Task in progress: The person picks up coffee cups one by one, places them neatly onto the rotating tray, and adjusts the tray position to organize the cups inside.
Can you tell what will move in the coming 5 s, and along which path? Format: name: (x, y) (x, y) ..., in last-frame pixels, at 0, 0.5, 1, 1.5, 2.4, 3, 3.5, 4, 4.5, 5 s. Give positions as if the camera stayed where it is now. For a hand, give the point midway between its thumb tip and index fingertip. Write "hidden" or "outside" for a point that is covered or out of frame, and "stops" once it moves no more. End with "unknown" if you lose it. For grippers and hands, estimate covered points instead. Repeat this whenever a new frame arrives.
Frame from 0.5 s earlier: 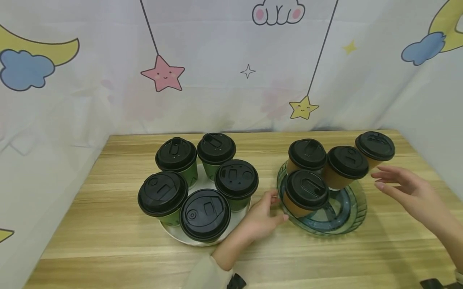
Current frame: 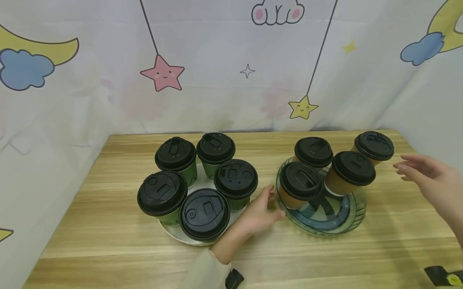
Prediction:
brown coffee cup with black lid: (372, 150) (372, 150) (372, 150) (372, 150) (371, 149) (381, 149) (398, 138) (396, 134) (377, 164) (349, 199)
brown coffee cup with black lid: (349, 173) (351, 174) (353, 175) (354, 177) stops
right hand: (393, 160) (391, 144) (382, 140) (375, 140) (372, 141) (385, 141) (407, 126) (408, 120) (392, 152) (355, 189)

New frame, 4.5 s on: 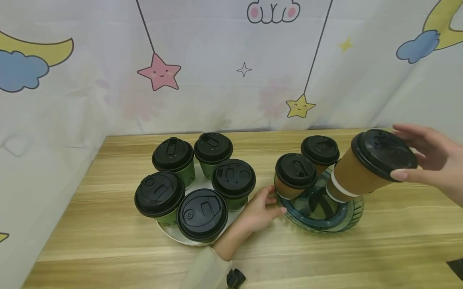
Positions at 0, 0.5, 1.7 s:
brown coffee cup with black lid: (373, 162) (346, 197) (332, 204)
right hand: (389, 150) (352, 187) (333, 198)

